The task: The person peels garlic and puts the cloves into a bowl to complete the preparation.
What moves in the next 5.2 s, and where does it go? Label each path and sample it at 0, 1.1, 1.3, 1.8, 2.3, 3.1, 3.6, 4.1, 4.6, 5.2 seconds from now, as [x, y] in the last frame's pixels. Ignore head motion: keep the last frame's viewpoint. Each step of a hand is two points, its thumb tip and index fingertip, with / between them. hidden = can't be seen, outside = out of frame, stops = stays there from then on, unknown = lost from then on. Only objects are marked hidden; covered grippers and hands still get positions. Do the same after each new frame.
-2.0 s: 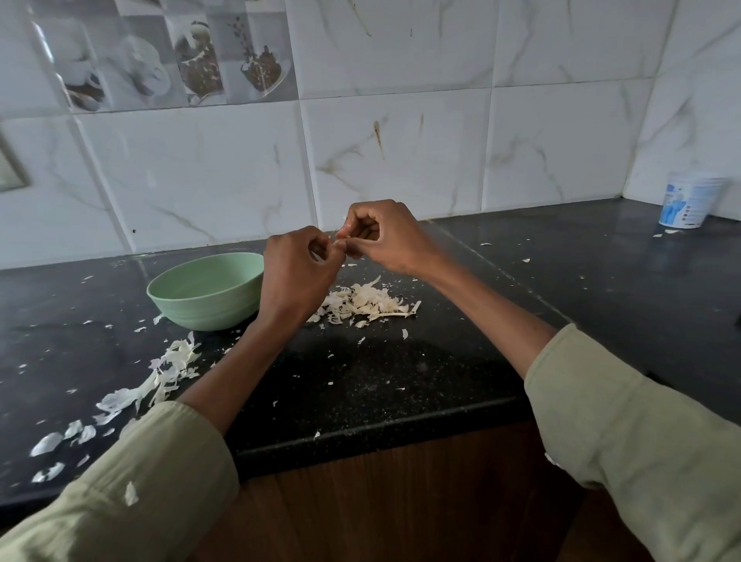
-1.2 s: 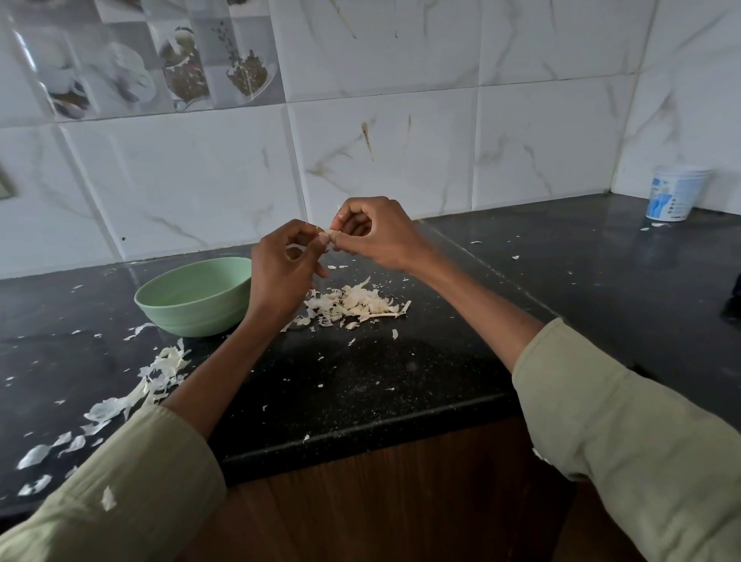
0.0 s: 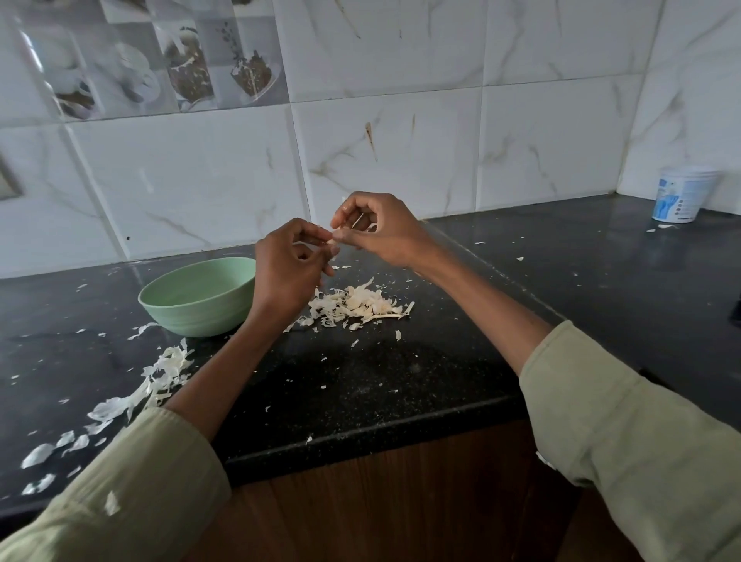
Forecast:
small garlic clove: [331, 241] [332, 254] [329, 254] [334, 252] [332, 258] [335, 241] [325, 243] [326, 242] hidden hidden
left hand: [335, 246]/[328, 241] [326, 258]/[312, 224] [326, 256]/[310, 227] [329, 257]/[317, 225] [323, 264]/[315, 232] [329, 246]/[337, 246] [312, 235]/[311, 235] [324, 235]/[314, 235] [239, 241]/[247, 234] [264, 224]/[275, 219]
right hand: [336, 235]/[340, 228] [334, 250]/[340, 237] [330, 249]/[335, 239] [330, 247]/[339, 237] [327, 254]/[336, 246] [354, 245]/[346, 245] [328, 245]/[338, 239] [333, 248]/[330, 240] [348, 253]/[345, 249] [346, 267]/[347, 261]

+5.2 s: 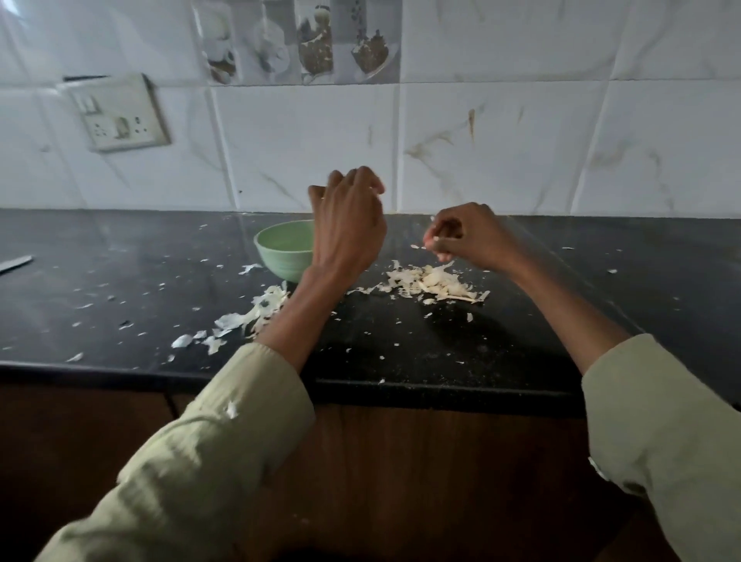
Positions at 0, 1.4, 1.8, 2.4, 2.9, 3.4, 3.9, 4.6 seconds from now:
garlic clove with papery skin: hidden hidden [435, 276] [437, 243] [430, 237] [427, 249] [441, 239] [429, 253]
left hand: [369, 195]/[378, 191] [421, 214]/[418, 250] [419, 214]/[428, 250] [433, 249]/[427, 247] [425, 244]/[427, 248] [417, 249]/[434, 249] [445, 249]/[438, 235] [427, 249]/[436, 254]
right hand: [430, 246]/[432, 241] [440, 253]/[442, 248] [435, 286]/[427, 270] [442, 257]/[443, 252] [437, 245]/[439, 251] [446, 254]/[449, 249] [445, 238]/[444, 242] [455, 242]/[461, 251]

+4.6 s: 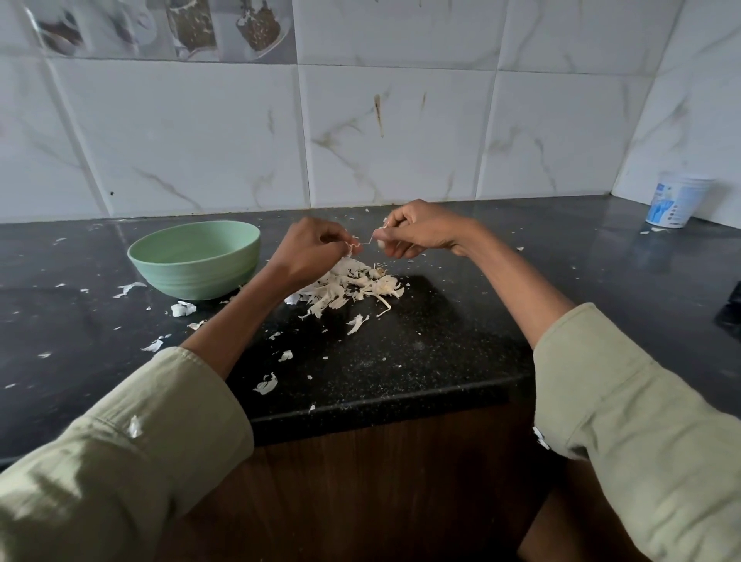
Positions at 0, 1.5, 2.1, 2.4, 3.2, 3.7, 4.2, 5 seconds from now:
garlic clove with papery skin: [350, 248] [338, 240] [338, 241] [352, 234] [354, 225] [347, 222] [345, 222] [348, 228]
left hand: [347, 244]/[357, 248] [334, 239]/[342, 233] [331, 241]/[343, 239] [351, 241]/[347, 234] [355, 224]/[346, 219] [341, 216]/[346, 225] [346, 220]/[346, 216] [346, 225]/[350, 237]
right hand: [375, 234]/[383, 243] [375, 254]/[379, 249] [396, 256]/[388, 256] [356, 229]/[362, 227] [358, 221]/[359, 216] [363, 224]/[358, 214] [348, 245]/[357, 221] [368, 244]/[374, 237]

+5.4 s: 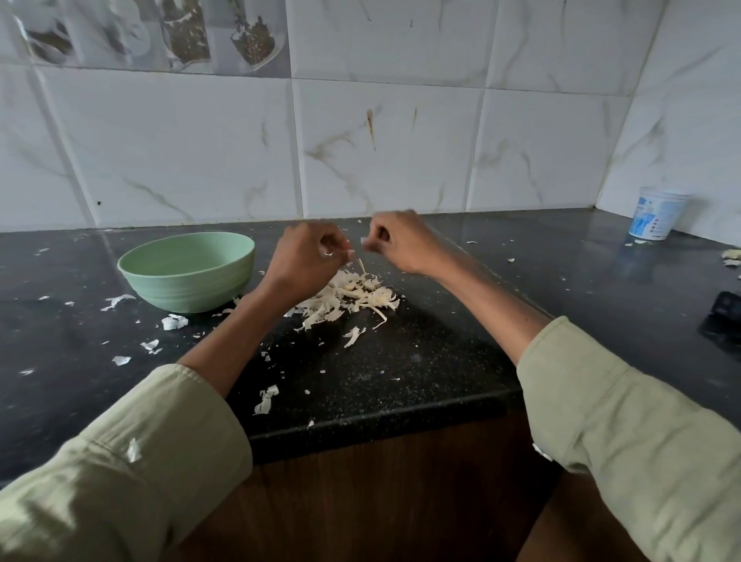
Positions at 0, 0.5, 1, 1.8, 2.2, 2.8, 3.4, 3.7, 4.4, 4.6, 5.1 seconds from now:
garlic clove with papery skin: [348, 253] [344, 249] [340, 226] [335, 220] [333, 220] [336, 223] stops
left hand: [350, 255]/[348, 252] [345, 250]/[343, 248] [341, 227]/[334, 222] [333, 219]/[330, 216] [332, 219]/[330, 218] [333, 224]/[334, 217] [351, 238]/[341, 223] [347, 233]/[342, 221] [340, 234]/[343, 212] [339, 232]/[342, 210] [341, 229]/[337, 208]
right hand: [366, 244]/[375, 245] [367, 263]/[375, 262] [345, 227]/[341, 225] [346, 225]/[343, 220] [339, 224]/[343, 225] [345, 226]/[344, 220] [347, 229]/[350, 230] [349, 225]/[350, 229] [350, 238]/[348, 222] [346, 239]/[348, 226] [350, 233]/[358, 220]

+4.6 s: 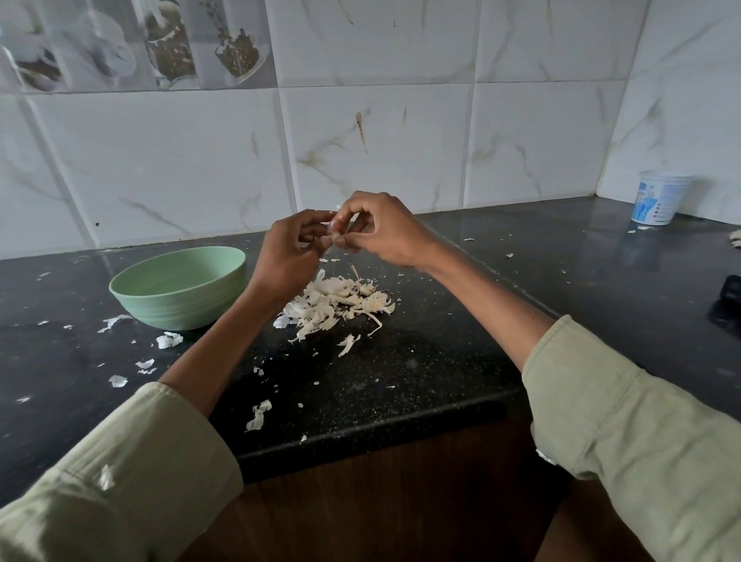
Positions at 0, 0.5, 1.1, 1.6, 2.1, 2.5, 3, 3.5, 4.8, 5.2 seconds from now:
left hand: [330, 239]/[332, 217] [330, 236]/[326, 215] [322, 233]/[313, 218] [316, 225]/[319, 230] [326, 227]/[325, 239] [336, 236]/[330, 234] [330, 243]/[325, 226] [328, 258]/[336, 231] [321, 231]/[327, 235] [312, 217]/[322, 226]
right hand: [337, 246]/[339, 232] [341, 239]/[348, 226] [328, 247]/[342, 238] [336, 240]/[344, 247] [339, 235]/[341, 234] [341, 233]/[346, 230] [333, 228]/[343, 231] [340, 224]/[347, 247] [338, 224]/[349, 249] [350, 246]/[339, 254]

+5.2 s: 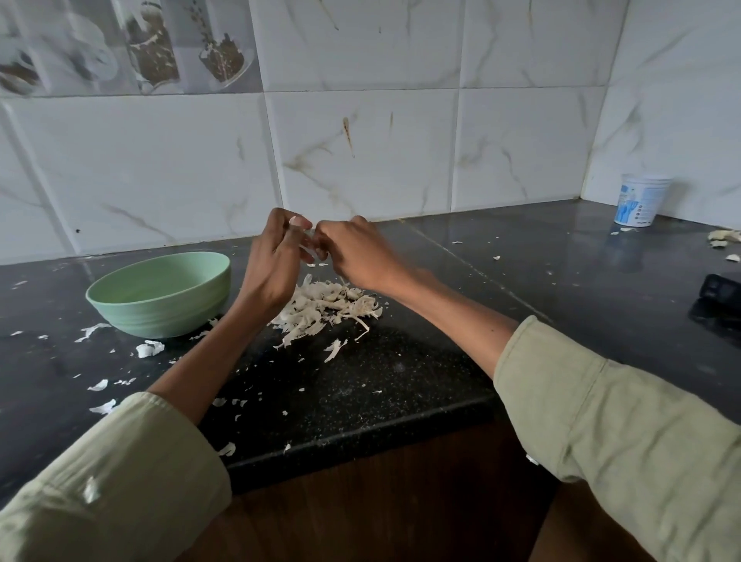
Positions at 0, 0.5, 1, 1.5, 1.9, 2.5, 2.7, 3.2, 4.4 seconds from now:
garlic clove with papery skin: [309, 235] [318, 230] [324, 229] [325, 237] [328, 239] [310, 237] [316, 236] [316, 237] [331, 238]
left hand: [297, 221]/[307, 230] [313, 226]/[321, 231] [323, 224]/[321, 230] [328, 232]/[316, 228] [323, 241]/[324, 232] [312, 240]/[311, 230] [314, 241]/[312, 224] [312, 250]/[307, 231] [327, 227]/[319, 230]
right hand: [337, 250]/[326, 258] [316, 215]/[343, 250] [329, 229]/[336, 251] [335, 243]/[326, 243] [341, 253]/[314, 239] [321, 252]/[326, 257] [320, 240]/[329, 238] [323, 233]/[339, 255] [326, 245]/[339, 230]

